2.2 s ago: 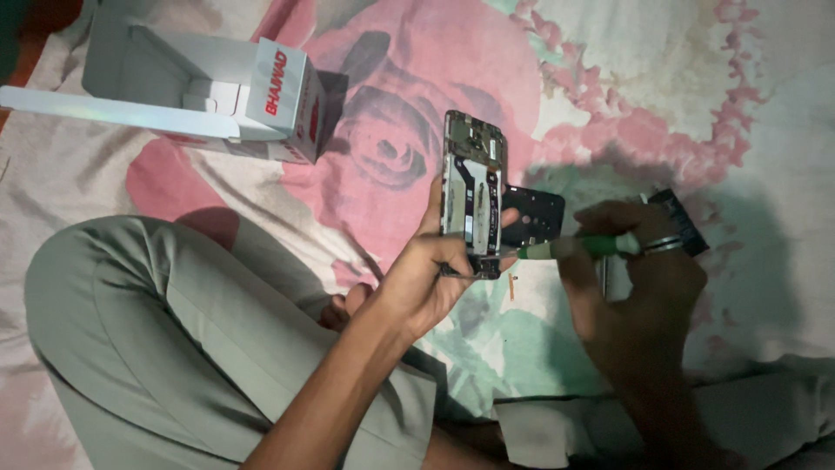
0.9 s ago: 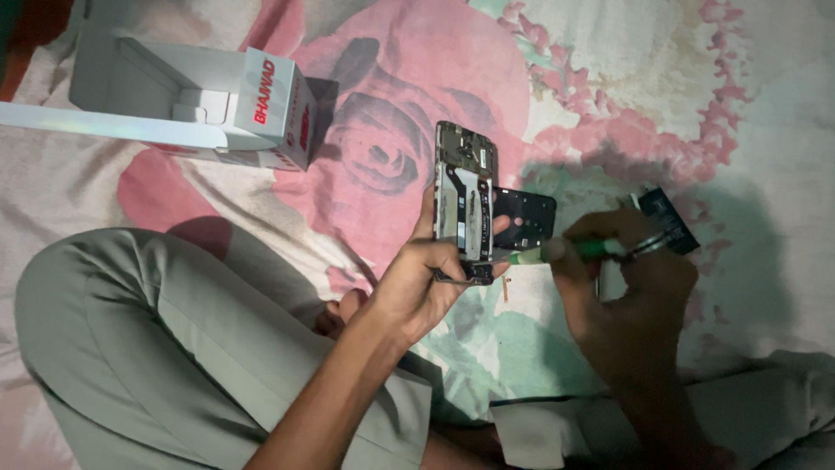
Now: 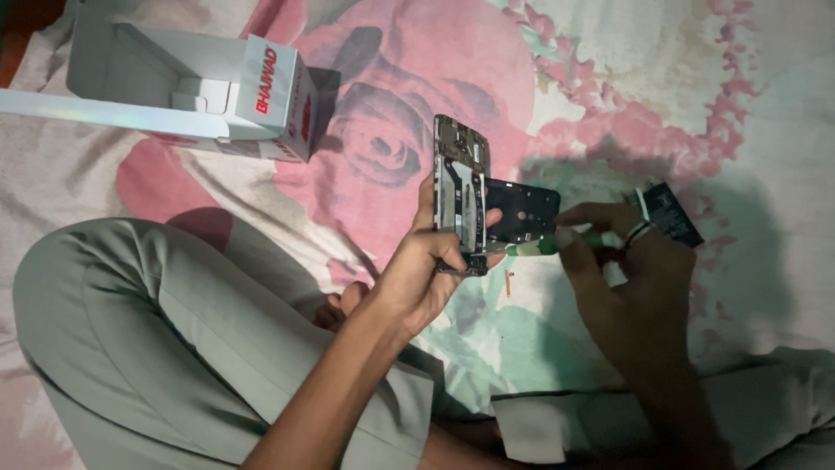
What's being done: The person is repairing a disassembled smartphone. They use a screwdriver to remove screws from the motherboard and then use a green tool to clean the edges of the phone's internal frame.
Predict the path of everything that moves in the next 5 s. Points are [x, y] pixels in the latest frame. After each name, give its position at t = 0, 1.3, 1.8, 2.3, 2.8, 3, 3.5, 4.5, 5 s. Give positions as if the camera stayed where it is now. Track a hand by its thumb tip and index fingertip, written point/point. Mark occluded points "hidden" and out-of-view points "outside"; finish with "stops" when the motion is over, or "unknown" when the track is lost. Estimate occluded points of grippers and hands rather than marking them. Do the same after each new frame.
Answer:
opened smartphone with exposed circuit board: [461, 195] [421, 187] [428, 191] [428, 191] [433, 185] [435, 180] [443, 178] stops
green-handled screwdriver: [551, 244] [540, 222] [535, 219] [531, 219] [565, 225] [559, 231] [552, 233] [546, 237] [545, 235]
left hand: [455, 262]/[451, 166] [434, 248]/[415, 164] [441, 250]/[424, 167] [442, 254]/[423, 163] [449, 249]/[416, 161] [446, 250]/[430, 144] stops
right hand: [562, 235]/[564, 216] [547, 233]/[547, 211] [542, 230]/[540, 207] [540, 231]/[533, 212] [604, 209]/[604, 215] [604, 211]/[604, 220] [594, 214]/[594, 224] [581, 216]/[580, 226] [582, 214]/[583, 225]

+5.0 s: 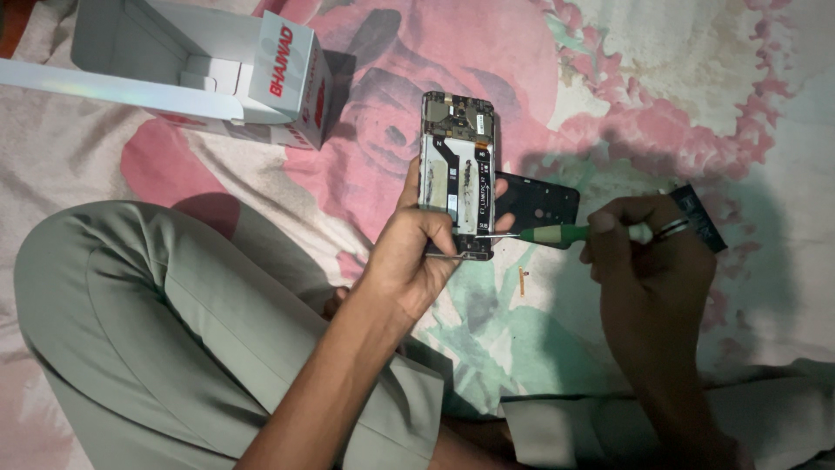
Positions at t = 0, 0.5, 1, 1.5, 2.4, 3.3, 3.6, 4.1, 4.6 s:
opened smartphone with exposed circuit board: [458, 175] [459, 177] [458, 176] [459, 176] [460, 176] [463, 183] [471, 189] stops
green-handled screwdriver: [561, 234] [562, 234] [563, 233] [564, 232] [564, 236] [548, 252] [556, 250] [562, 251] [563, 256]
left hand: [452, 246]/[449, 139] [451, 246]/[450, 142] [453, 243]/[446, 143] [453, 244]/[448, 143] [453, 244]/[448, 144] [455, 250]/[458, 154] [457, 237]/[468, 160] [468, 247]/[479, 162] [483, 272]/[475, 165]
right hand: [601, 214]/[601, 225] [603, 217]/[601, 226] [601, 218]/[600, 225] [603, 214]/[601, 225] [606, 212]/[600, 228] [565, 261]/[568, 238] [564, 250]/[579, 232] [577, 251]/[579, 234] [572, 251]/[577, 231]

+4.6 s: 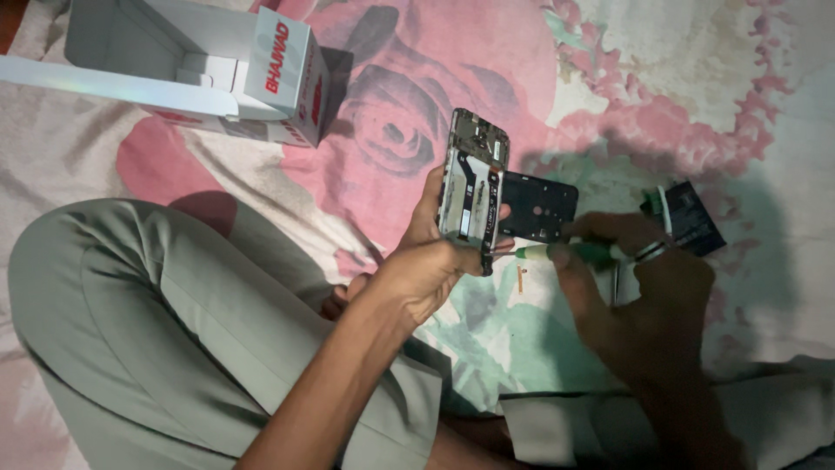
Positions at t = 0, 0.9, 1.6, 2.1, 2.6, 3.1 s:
opened smartphone with exposed circuit board: [474, 191] [460, 184] [457, 185] [468, 186] stops
green-handled screwdriver: [561, 253] [545, 242] [544, 242] [559, 239] [553, 250] [544, 254]
left hand: [481, 270]/[473, 163] [467, 265]/[456, 155] [464, 266]/[453, 158] [468, 271]/[460, 158] [463, 261]/[452, 150] [463, 266]/[459, 157]
right hand: [570, 248]/[575, 228] [556, 250]/[557, 211] [553, 234]/[555, 218] [564, 236]/[584, 223] [559, 247]/[565, 230] [550, 246]/[550, 235]

